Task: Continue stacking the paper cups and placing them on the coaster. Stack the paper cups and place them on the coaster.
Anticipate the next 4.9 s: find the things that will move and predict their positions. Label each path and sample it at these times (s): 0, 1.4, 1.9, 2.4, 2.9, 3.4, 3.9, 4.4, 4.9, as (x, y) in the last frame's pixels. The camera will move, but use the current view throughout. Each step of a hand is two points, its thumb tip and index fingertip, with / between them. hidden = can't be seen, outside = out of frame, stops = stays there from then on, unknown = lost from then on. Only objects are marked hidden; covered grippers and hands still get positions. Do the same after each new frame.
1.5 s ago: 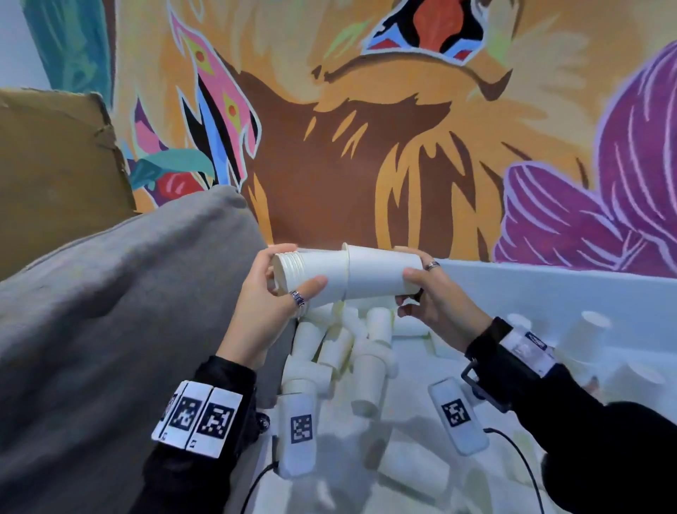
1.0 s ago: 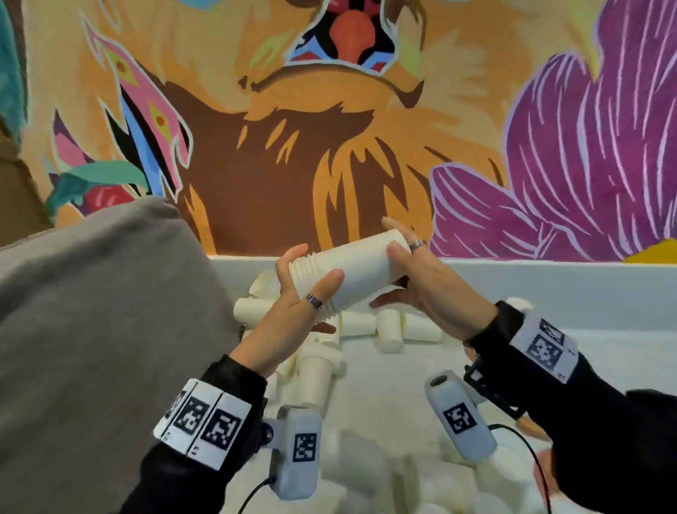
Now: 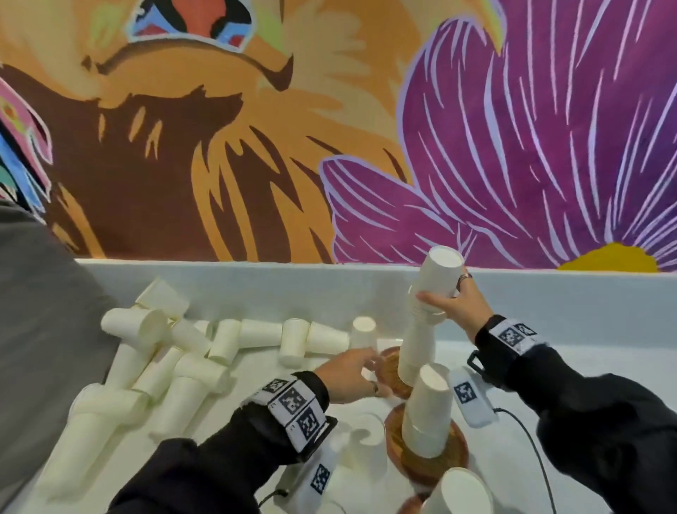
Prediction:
stack of white paper cups: (436, 283) (409, 328) stops
white paper cup: (439, 276) (412, 325) stops
white paper cup stack: hidden (257, 349) (175, 356) (152, 347) (159, 337) (202, 352) (160, 335) (151, 330) (152, 331)
white paper cup: hidden outside outside (231, 328) (213, 323) (212, 356) hidden hidden hidden
white paper cup: hidden (296, 469) (296, 469) (296, 469) (296, 469) (296, 469) (296, 469) (296, 469) (147, 314)
left hand: (394, 387)/(389, 358) (245, 350)/(250, 319) (162, 366)/(162, 328) (133, 362)/(131, 324) (135, 349)/(137, 317) (184, 359)/(187, 325) (152, 344)/(146, 316) (140, 341)/(135, 313) (143, 342)/(137, 311)
right hand: (416, 295)/(438, 267) (300, 471)/(296, 437) outside/(308, 495) (256, 322)/(269, 281) (227, 325)/(247, 276) (213, 301)/(209, 273) (306, 401)/(318, 373) (309, 433)/(301, 406) (226, 280)/(238, 263)

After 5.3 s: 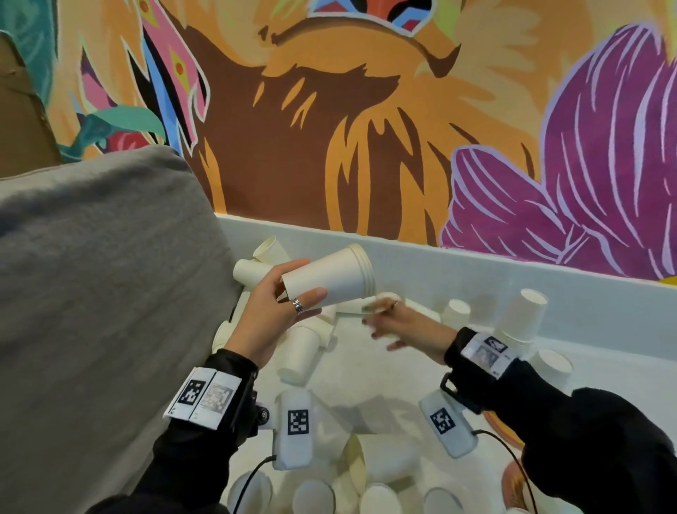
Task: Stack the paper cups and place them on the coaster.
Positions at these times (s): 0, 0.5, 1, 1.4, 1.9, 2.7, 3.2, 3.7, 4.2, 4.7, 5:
white paper cup stack: (328, 278) (299, 284) (307, 276) (295, 268) (240, 271) (266, 266) (180, 264) (120, 278) (161, 261) (266, 257) (319, 255)
white paper cup: (383, 461) (399, 453) (374, 227) (336, 252) hidden hidden hidden hidden hidden hidden hidden
white paper cup: (327, 429) (327, 429) (327, 429) (327, 429) (309, 417) (336, 227) (211, 233) hidden hidden hidden hidden
white paper cup: hidden hidden hidden hidden hidden hidden outside outside (244, 274) (331, 229) (396, 229)
left hand: (322, 289)/(310, 261) (291, 295)/(278, 269) (299, 288)/(285, 261) (284, 282)/(272, 257) (229, 284)/(213, 260) (255, 277)/(241, 254) (159, 281)/(147, 258) (85, 301)/(82, 273) (133, 278)/(133, 253) (248, 269)/(243, 242) (308, 268)/(300, 238)
right hand: (365, 317)/(361, 311) (379, 451)/(370, 436) (402, 237)/(398, 241) (348, 268)/(333, 268) (300, 408)/(282, 387) (368, 226)/(360, 236) (233, 324)/(235, 323) (199, 509)/(172, 469) (273, 279)/(287, 257) (334, 286)/(356, 188) (387, 249)/(407, 201)

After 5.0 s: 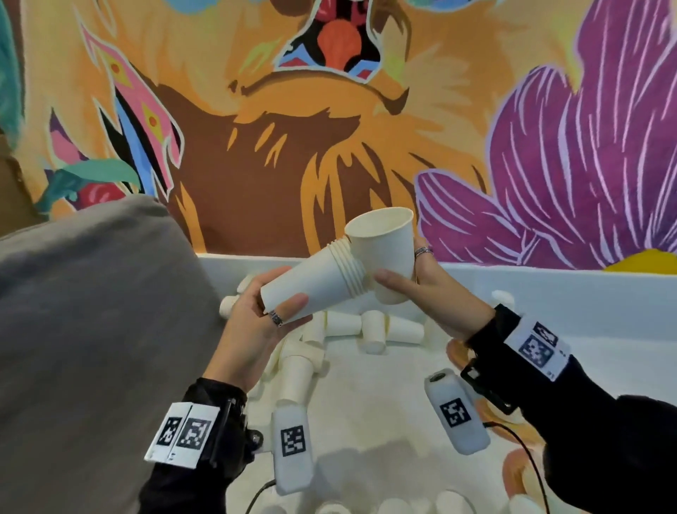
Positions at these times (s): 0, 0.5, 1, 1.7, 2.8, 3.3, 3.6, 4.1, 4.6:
white paper cup stack: (313, 282) (419, 283) (507, 285) (544, 312) (528, 360) stops
white paper cup: (383, 252) (511, 245) (580, 277) hidden hidden hidden hidden hidden hidden
white paper cup: hidden hidden hidden hidden outside (467, 495) (425, 478) outside outside
white paper cup: hidden hidden hidden hidden outside outside outside (467, 475) (462, 462)
left hand: (306, 295)/(293, 268) (406, 293)/(397, 267) (491, 292)/(478, 267) (548, 323)/(524, 281) outside/(479, 501) (463, 486)/(471, 446) (424, 478)/(439, 437) outside/(426, 488) outside/(428, 486)
right hand: (375, 270)/(385, 226) (497, 259)/(540, 206) (588, 286)/(527, 269) (542, 346)/(540, 302) (513, 405)/(505, 391) outside/(481, 501) outside/(473, 480) (471, 478)/(446, 439) (466, 466)/(446, 428)

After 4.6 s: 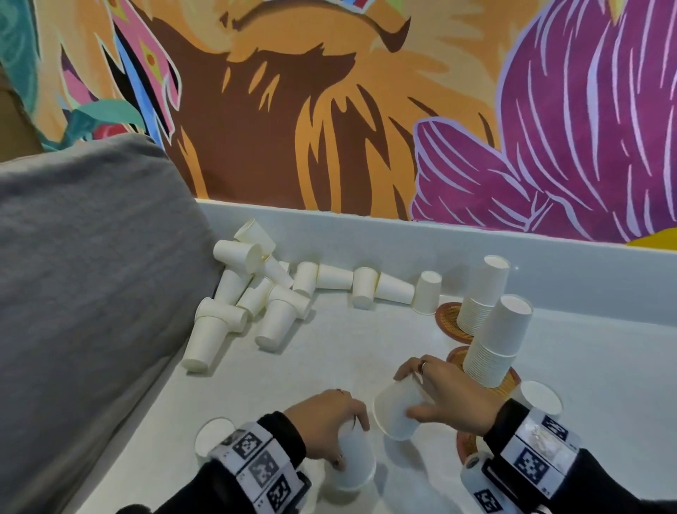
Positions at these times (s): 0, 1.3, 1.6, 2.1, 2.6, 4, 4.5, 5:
white paper cup: (350, 454) (209, 406) (208, 409) (218, 446) (245, 405) (312, 351) (356, 315) (546, 320)
white paper cup: (401, 406) (283, 436) (290, 403) (291, 398) (325, 373) (312, 354) (356, 318) (546, 322)
white paper cup: (216, 440) (216, 440) (216, 440) (216, 476) hidden hidden hidden hidden
left hand: (345, 462)/(367, 423) (205, 411)/(236, 372) (207, 412)/(238, 372) (207, 448)/(238, 399) (250, 423)/(250, 383) (319, 373)/(319, 338) (365, 340)/(367, 309) (533, 339)/(534, 299)
right hand: (401, 409)/(391, 374) (284, 439)/(266, 411) (290, 402)/(274, 375) (289, 398)/(274, 366) (322, 377)/(316, 349) (305, 375)/(315, 336) (340, 344)/(362, 305) (510, 347)/(554, 270)

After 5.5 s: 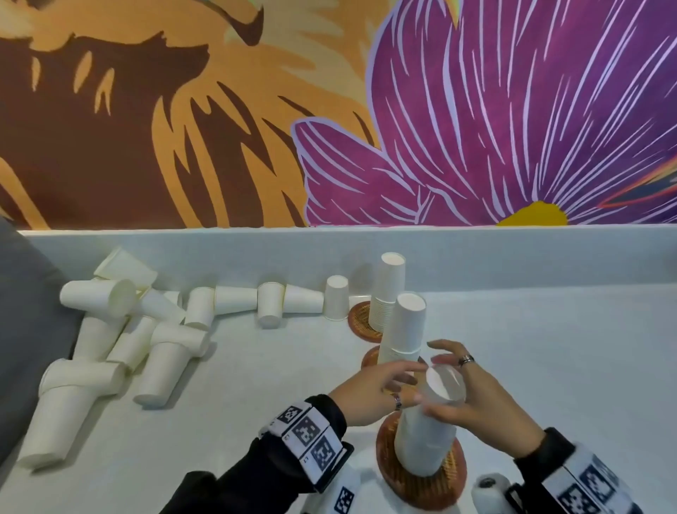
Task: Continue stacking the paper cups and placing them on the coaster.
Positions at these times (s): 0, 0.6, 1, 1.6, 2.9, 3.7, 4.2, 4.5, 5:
white paper cup: (55, 427) (55, 427) (51, 383) (87, 430) (55, 441) (60, 434) (62, 432) (60, 434) (65, 429)
white paper cup: (162, 375) (162, 375) (162, 375) (132, 359) (63, 406) hidden hidden hidden hidden
white paper cup: (84, 377) (84, 377) (84, 377) (84, 377) (57, 373) (68, 395) hidden hidden hidden
white paper cup: (97, 297) (97, 297) (97, 297) (97, 297) (97, 297) (102, 291) (71, 393) hidden hidden
white paper cup: (97, 337) (97, 337) (97, 337) (97, 337) (97, 337) (97, 337) (88, 335) (73, 383) (94, 380)
white paper cup: (132, 343) (132, 343) (132, 343) (132, 343) (132, 343) (132, 343) (132, 343) (132, 343) (130, 372)
left hand: (423, 394)/(426, 362) (236, 356)/(238, 334) (93, 399)/(68, 363) (103, 438)/(98, 384) (80, 432)/(42, 392) (89, 429)/(56, 391) (88, 429)/(57, 387) (88, 429)/(44, 380) (88, 430)/(52, 375)
right hand: (416, 408)/(426, 347) (268, 345)/(269, 317) (154, 371)/(168, 337) (151, 338)/(148, 345) (60, 352)/(77, 354) (92, 310)/(106, 313) (85, 309)/(94, 328) (61, 360)/(82, 384) (138, 346)/(144, 353)

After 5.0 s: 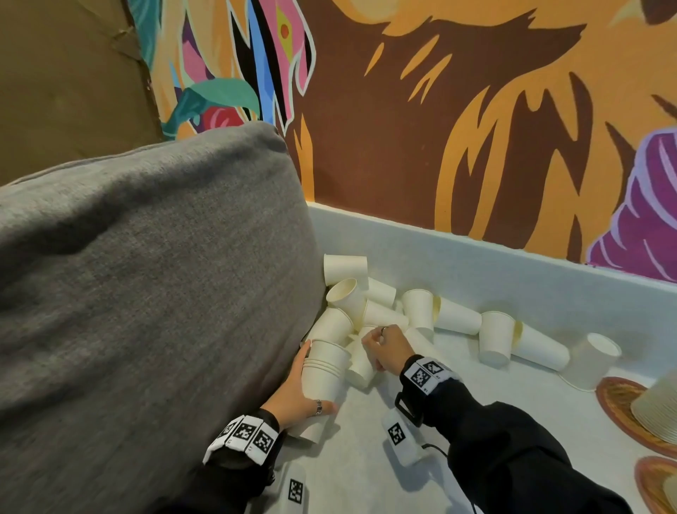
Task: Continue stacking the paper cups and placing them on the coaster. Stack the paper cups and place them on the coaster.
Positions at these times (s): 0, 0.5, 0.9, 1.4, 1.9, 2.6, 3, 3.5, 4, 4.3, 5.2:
white paper cup: (318, 399) (318, 399) (320, 398) (321, 399) (320, 399) (321, 399) (322, 393) (413, 346) (671, 342) outside outside
white paper cup: (362, 360) (328, 349) (327, 363) hidden hidden hidden hidden hidden hidden hidden hidden
white paper cup: (423, 346) (423, 346) (410, 348) (396, 350) (328, 347) (327, 357) hidden hidden hidden hidden hidden
white paper cup: (330, 326) (330, 326) (330, 326) (330, 326) (330, 326) (328, 328) (342, 341) hidden hidden hidden hidden
left hand: (336, 409)/(307, 339) (339, 412)/(310, 341) (335, 412)/(316, 344) (338, 415)/(319, 347) (341, 415)/(310, 341) (339, 413)/(307, 342) (342, 410)/(311, 340) (456, 343)/(407, 300) (654, 321)/(646, 331) outside (475, 485)/(458, 406)
right hand: (368, 336)/(370, 344) (335, 328)/(335, 350) (377, 329)/(380, 313) (381, 336)/(401, 324) (334, 328)/(331, 352) (343, 315)/(340, 325) (353, 315)/(354, 340) (454, 334)/(465, 314) outside outside outside

